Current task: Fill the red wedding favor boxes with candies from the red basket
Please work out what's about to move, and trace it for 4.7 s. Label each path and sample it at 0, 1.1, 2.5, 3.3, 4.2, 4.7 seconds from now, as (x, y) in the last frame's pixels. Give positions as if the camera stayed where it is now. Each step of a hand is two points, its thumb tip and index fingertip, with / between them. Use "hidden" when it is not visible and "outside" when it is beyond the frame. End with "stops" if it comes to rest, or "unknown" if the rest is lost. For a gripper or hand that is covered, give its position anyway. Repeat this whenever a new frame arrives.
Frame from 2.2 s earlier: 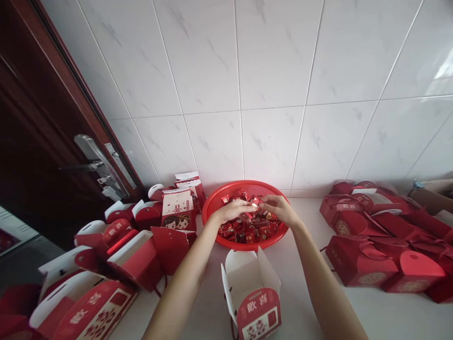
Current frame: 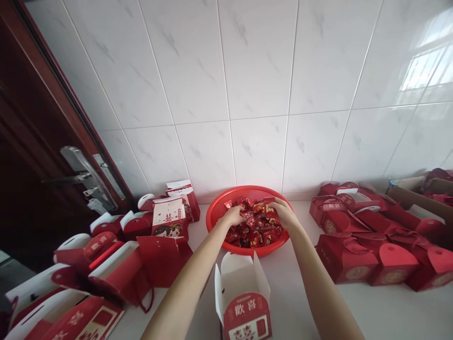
handful of red wrapped candies: (269, 207) (259, 209) (263, 204) (260, 201) (265, 199) (264, 199)
left hand: (247, 217)/(245, 213) (252, 214)/(249, 215) (251, 218)/(251, 216) (243, 201)/(253, 194) (233, 209)/(238, 203) (237, 225)/(236, 225)
right hand: (268, 206)/(265, 205) (259, 207)/(256, 204) (263, 199)/(264, 202) (258, 204)/(260, 198) stops

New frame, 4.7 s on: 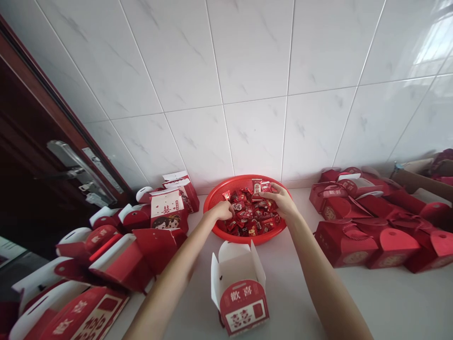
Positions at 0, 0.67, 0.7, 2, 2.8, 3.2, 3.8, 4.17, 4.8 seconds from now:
handful of red wrapped candies: (261, 188) (261, 190) (261, 190) (260, 189) (239, 200) (243, 201) (237, 208) (245, 198) (251, 203)
small red candy packet: hidden hidden hidden hidden (218, 210) (224, 261) hidden hidden (240, 292)
red and white candy packet: hidden hidden hidden hidden (216, 211) (213, 216) (210, 229) (219, 264) (220, 285)
left hand: (235, 214)/(234, 214) (234, 224)/(233, 221) (235, 221)/(233, 219) (241, 213)/(245, 205) (228, 212)/(232, 195) (228, 260)/(242, 234) (227, 214)/(229, 201) (232, 248)/(235, 246) (225, 276)/(233, 270)
right hand: (258, 192)/(262, 187) (257, 193)/(262, 188) (257, 193)/(261, 187) (256, 193)/(260, 187) (238, 208)/(241, 192) (242, 212)/(245, 195) (233, 225)/(230, 206) (239, 211)/(241, 201) (235, 215)/(247, 206)

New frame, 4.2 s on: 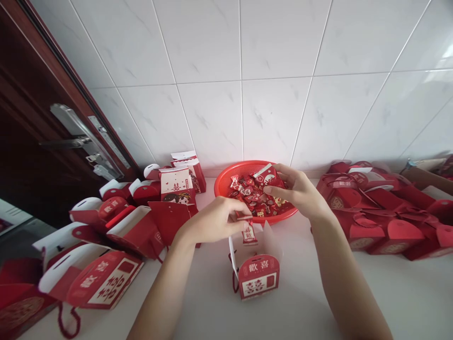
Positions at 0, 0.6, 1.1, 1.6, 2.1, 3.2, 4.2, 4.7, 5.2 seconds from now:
red favor box with white double-happiness panel: (256, 263) (256, 264) (257, 253) (249, 254) (255, 248) (251, 250) (249, 254) stops
handful of red wrapped candies: (268, 177) (274, 182) (278, 181) (251, 201) (273, 184) (251, 251) (245, 251) (248, 250) (247, 247)
red and white candy packet: (248, 233) (251, 251) (251, 251) (251, 251) (251, 251) hidden hidden hidden hidden
left hand: (249, 224)/(252, 223) (239, 249)/(245, 245) (242, 228)/(251, 236) (233, 244)/(240, 230) (237, 237)/(257, 227) (231, 240)/(251, 225) unknown
right hand: (263, 188)/(263, 180) (257, 193)/(268, 185) (260, 194)/(271, 186) (239, 217)/(245, 209) (273, 190)/(268, 186) (267, 241)/(267, 254) (263, 256)/(272, 265) (263, 248)/(263, 259) (258, 250)/(257, 260)

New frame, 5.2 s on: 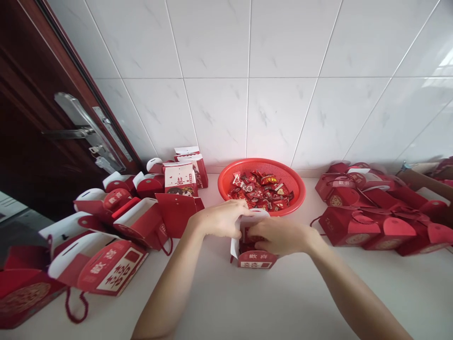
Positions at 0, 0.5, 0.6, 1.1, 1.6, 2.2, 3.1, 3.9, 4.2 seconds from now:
red favor box with white double-happiness panel: (253, 246) (257, 249) (259, 253) (260, 268) stops
left hand: (236, 235)/(257, 221) (252, 230)/(256, 220) (253, 229)/(256, 222) (253, 224)/(251, 229) (247, 245)/(255, 224) (252, 249)/(256, 225) (259, 248)/(260, 235) (258, 261)/(265, 245) (255, 261)/(263, 247)
right hand: (261, 241)/(259, 251) (272, 235)/(268, 235) (271, 243)/(263, 236) (274, 277)/(269, 284) (272, 284)/(280, 285) (273, 273)/(266, 261) (277, 271)/(279, 260) (282, 247)/(273, 234) (279, 256)/(266, 236)

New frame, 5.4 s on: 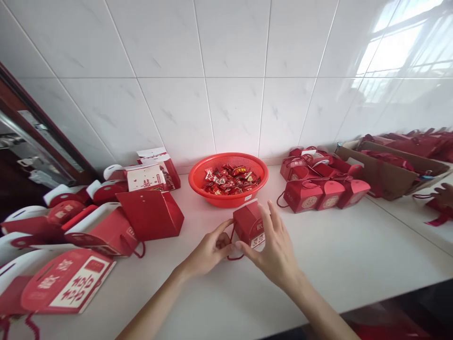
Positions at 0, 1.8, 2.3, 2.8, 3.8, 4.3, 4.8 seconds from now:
red favor box with white double-happiness panel: (251, 227) (363, 186) stops
tall red favor bag with oval window: (151, 214) (151, 214) (151, 214) (151, 214) (229, 236) (224, 232) (223, 232)
left hand: (238, 243)/(237, 220) (236, 259)/(246, 248) (172, 217)/(180, 211) (116, 206)/(111, 196) (234, 207)/(242, 212) (231, 205)/(234, 205) (234, 182)/(237, 181)

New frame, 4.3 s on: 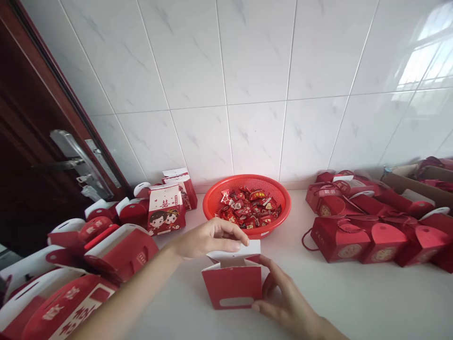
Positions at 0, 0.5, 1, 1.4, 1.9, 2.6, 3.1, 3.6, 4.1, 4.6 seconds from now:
red and gold wrapped candy: hidden hidden hidden hidden hidden hidden (260, 198) (257, 191) (266, 186) (275, 190)
left hand: (243, 250)/(247, 249) (250, 212)/(254, 209) (245, 210)/(245, 208) (248, 211)/(257, 201) (251, 213)/(256, 212) (255, 203)/(258, 196) (261, 200)/(251, 205) (255, 193)/(259, 196) (257, 210)/(258, 203) (261, 216)/(256, 214)
right hand: (253, 305)/(251, 259) (272, 271)/(261, 265) (270, 276)/(264, 267) (270, 275)/(264, 267) (270, 278)/(264, 268) (270, 278)/(263, 270) (271, 280)/(262, 271) (280, 223)/(276, 220) (268, 182)/(269, 190) (275, 181)/(278, 189)

